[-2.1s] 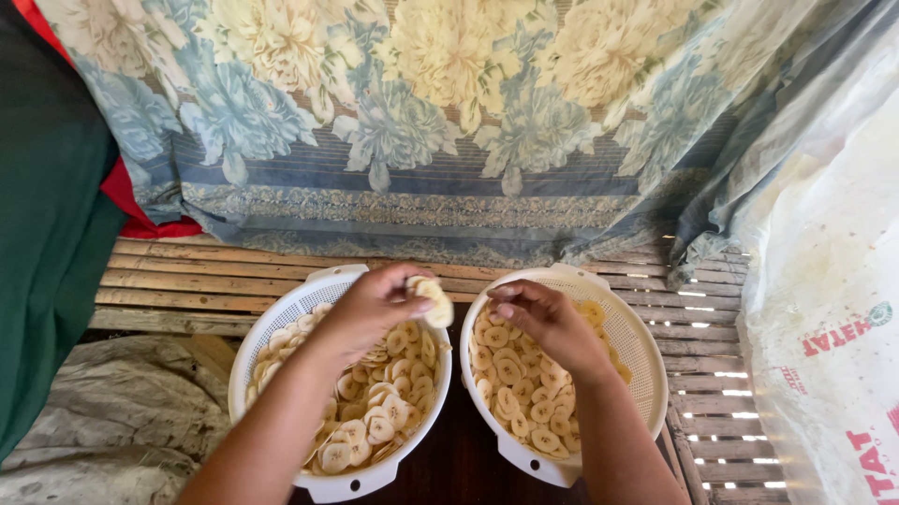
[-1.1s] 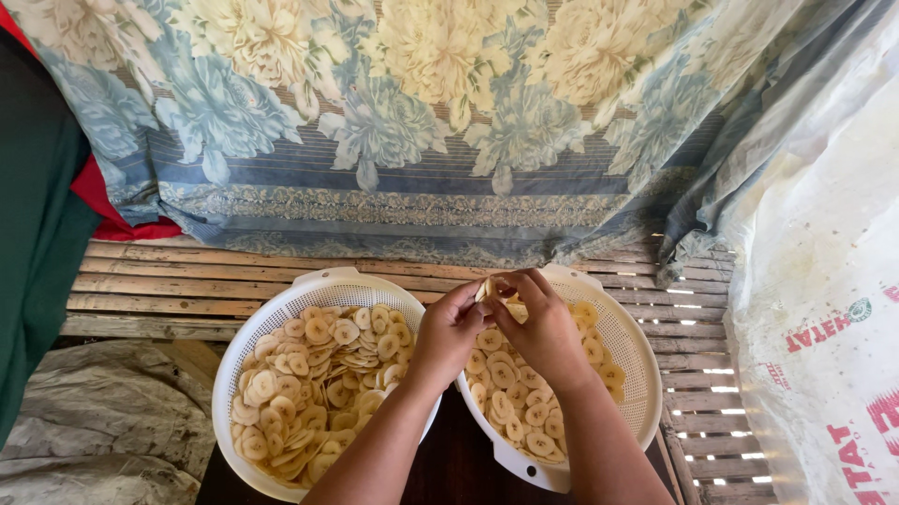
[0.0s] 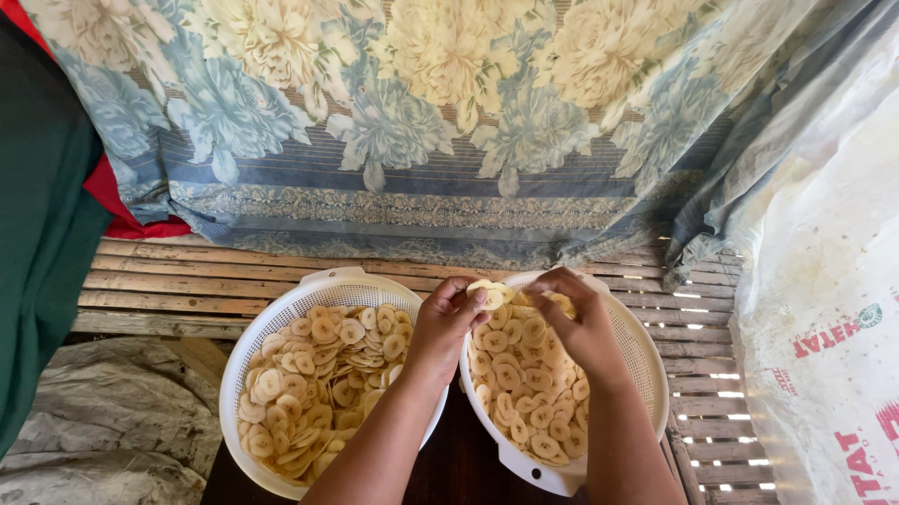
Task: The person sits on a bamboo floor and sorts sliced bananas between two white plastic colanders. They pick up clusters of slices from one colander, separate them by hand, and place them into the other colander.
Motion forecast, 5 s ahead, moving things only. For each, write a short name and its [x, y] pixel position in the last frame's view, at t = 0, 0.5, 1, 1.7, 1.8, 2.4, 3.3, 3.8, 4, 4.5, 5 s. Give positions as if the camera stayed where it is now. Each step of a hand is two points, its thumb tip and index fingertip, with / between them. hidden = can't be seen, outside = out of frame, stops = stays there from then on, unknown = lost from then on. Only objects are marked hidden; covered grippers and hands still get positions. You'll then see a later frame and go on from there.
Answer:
cluster of banana slices: hidden hidden hidden hidden [377, 349] [368, 343] [488, 304] [477, 302] [472, 297] [480, 308] [497, 328]
left hand: [482, 294]/[484, 290] [487, 298]/[486, 295] [481, 295]/[485, 286] [370, 336]/[388, 327] [350, 358]/[379, 343] [363, 359]/[375, 340] [486, 307]/[489, 297] [488, 308]/[486, 296] [480, 303]/[476, 293] [492, 313]/[493, 302] [512, 334]/[512, 318]
right hand: [535, 299]/[527, 294] [553, 290]/[548, 299] [568, 289]/[559, 297] [577, 278]/[567, 289] [574, 279]/[563, 289] [543, 288]/[539, 295] [538, 292]/[530, 281] [520, 301]/[513, 291] [541, 303]/[531, 297] [525, 312]/[517, 305] [508, 321]/[509, 313]

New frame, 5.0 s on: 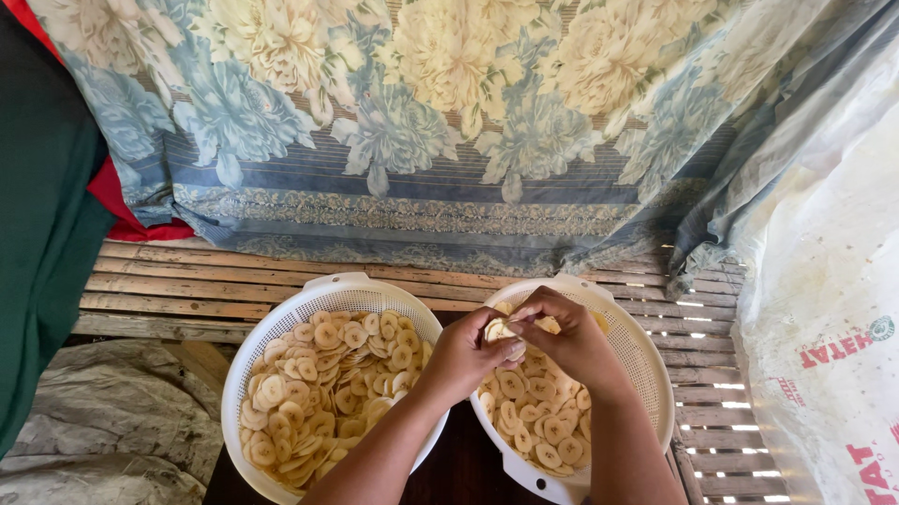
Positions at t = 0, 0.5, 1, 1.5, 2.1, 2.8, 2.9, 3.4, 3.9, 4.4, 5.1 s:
cluster of banana slices: [501, 335] [490, 310] [486, 310] [486, 311] [483, 299] [491, 299] [491, 298] [486, 304] [497, 303] [502, 329] [496, 312]
left hand: [517, 341]/[517, 326] [491, 314]/[495, 302] [468, 309]/[488, 291] [466, 306]/[491, 292] [467, 310]/[484, 280] [476, 309]/[492, 288] [475, 310]/[490, 289] [467, 302]/[485, 301] [488, 309]/[500, 293] [496, 319]/[506, 316] [487, 312]/[488, 304]
right hand: [513, 328]/[514, 321] [554, 325]/[561, 318] [498, 342]/[490, 311] [507, 321]/[501, 315] [494, 345]/[488, 327] [495, 326]/[508, 299] [499, 324]/[507, 300] [504, 325]/[511, 315] [522, 315]/[523, 291] [512, 318]/[509, 304] [515, 321]/[512, 304]

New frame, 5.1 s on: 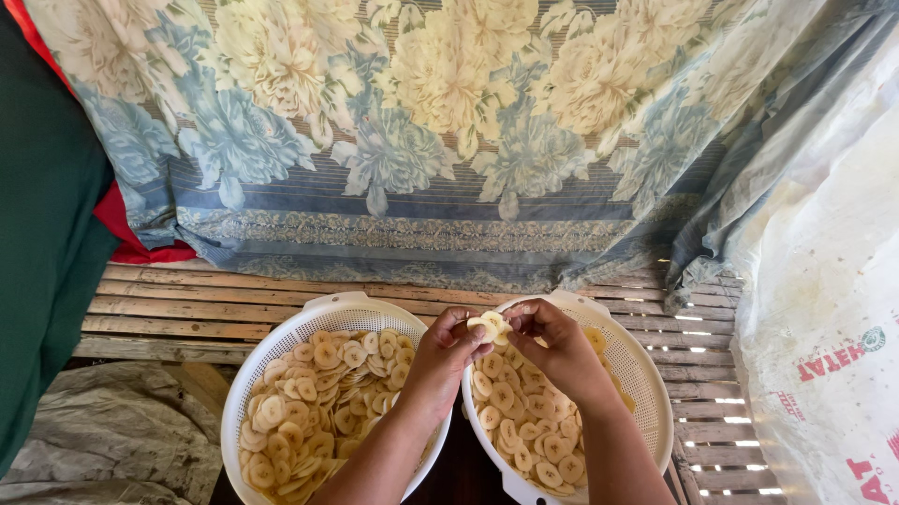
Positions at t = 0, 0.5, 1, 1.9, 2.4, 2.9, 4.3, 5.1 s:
cluster of banana slices: [490, 328] [489, 328] [495, 337] [506, 338] hidden hidden hidden hidden
large clump of banana slices: hidden hidden hidden hidden hidden hidden [358, 344] [459, 301]
left hand: [482, 328]/[483, 320] [480, 331]/[478, 323] [484, 331]/[484, 329] [503, 348]/[493, 301] [381, 346]/[386, 328] [347, 376]/[344, 342] [364, 358]/[363, 338] [463, 290]/[466, 283]
right hand: [509, 337]/[506, 320] [519, 341]/[513, 322] [514, 345]/[510, 332] [516, 347]/[514, 328] [556, 315]/[542, 331] [546, 316]/[533, 329] [535, 323]/[524, 330] [504, 325]/[500, 309]

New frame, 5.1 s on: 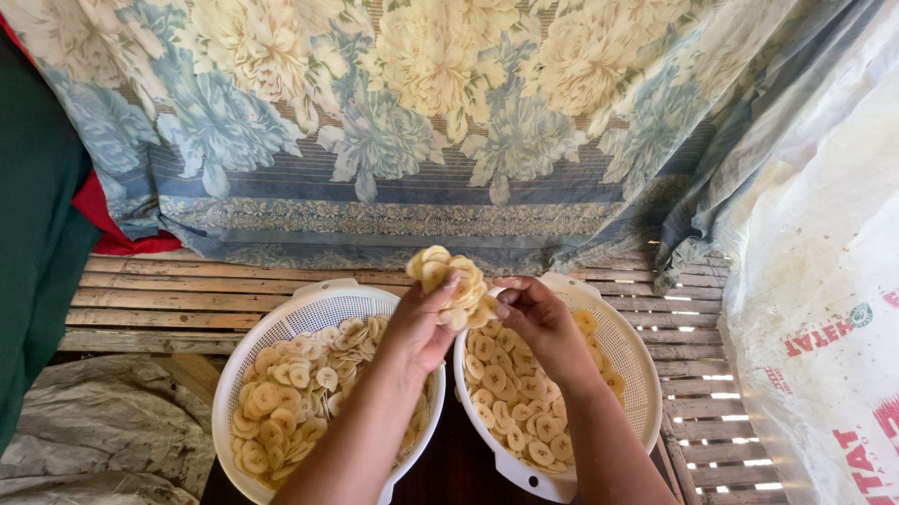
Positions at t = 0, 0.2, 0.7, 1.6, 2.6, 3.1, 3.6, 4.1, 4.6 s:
large clump of banana slices: [454, 288] [465, 283] [473, 296] [474, 294] [484, 299] [480, 289] [473, 287] [472, 285] [487, 294]
left hand: [457, 276]/[460, 269] [466, 273]/[473, 269] [475, 287]/[480, 277] [475, 287]/[480, 276] [485, 296]/[491, 282] [473, 286]/[481, 276] [461, 284]/[473, 273] [463, 281]/[475, 269] [485, 296]/[491, 279]
right hand: [499, 311]/[495, 295] [532, 300]/[525, 288] [534, 306]/[529, 295] [545, 310]/[542, 328] [507, 316]/[514, 296] [507, 350]/[510, 332] [501, 331]/[498, 318] [514, 329]/[515, 308] [519, 308]/[515, 293]

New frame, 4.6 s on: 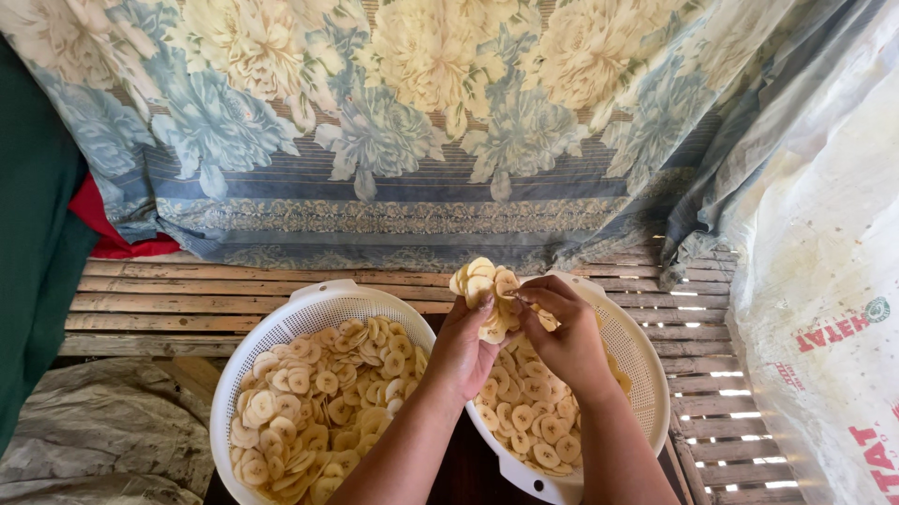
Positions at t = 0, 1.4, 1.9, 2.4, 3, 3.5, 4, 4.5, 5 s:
large clump of banana slices: [487, 295] [505, 303] [495, 296] [489, 292] [495, 292] [478, 282] [475, 282] [484, 285] [509, 298]
left hand: [485, 297]/[491, 278] [509, 305]/[518, 290] [503, 300]/[506, 282] [501, 298]/[504, 284] [511, 306]/[507, 285] [502, 301]/[495, 277] [501, 297]/[493, 274] [506, 299]/[503, 277] [528, 322]/[526, 294]
right hand: [520, 309]/[516, 293] [525, 303]/[527, 286] [575, 283]/[585, 265] [525, 305]/[532, 294] [541, 299]/[547, 292] [575, 296]/[565, 290] [541, 308]/[544, 289] [568, 287]/[558, 298] [519, 311]/[520, 288]

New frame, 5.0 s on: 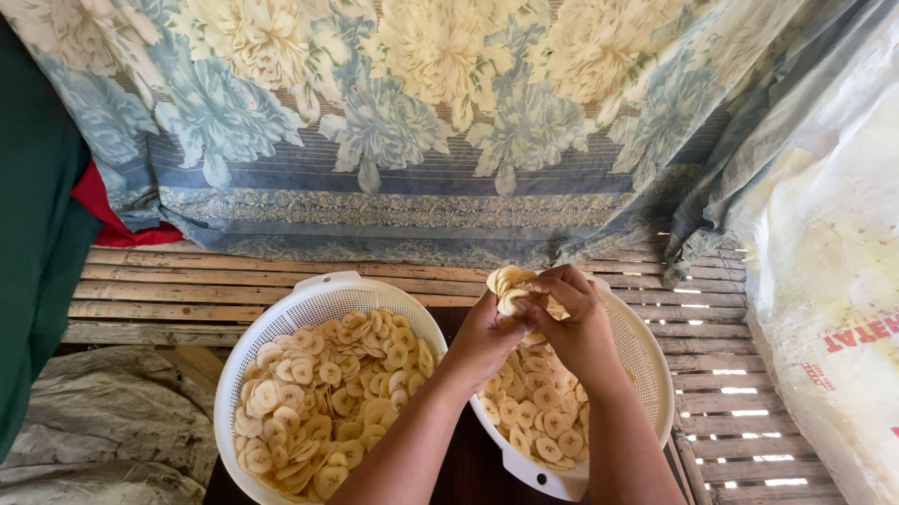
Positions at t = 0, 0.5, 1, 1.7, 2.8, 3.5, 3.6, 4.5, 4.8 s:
large clump of banana slices: [514, 295] [512, 296] [508, 296] [514, 304] [502, 301] [497, 305] [495, 304] [486, 305] [497, 312]
left hand: [532, 319]/[531, 291] [526, 320]/[529, 291] [521, 311]/[521, 290] [523, 313]/[525, 294] [518, 302]/[521, 292] [507, 297]/[512, 290] [504, 295]/[509, 288] [494, 292]/[501, 286] [504, 297]/[514, 296]
right hand: [524, 308]/[525, 284] [524, 309]/[525, 287] [534, 308]/[531, 292] [555, 288]/[559, 272] [553, 280]/[554, 270] [526, 304]/[531, 290] [531, 303]/[531, 290] [561, 291]/[553, 302] [541, 298]/[532, 291]

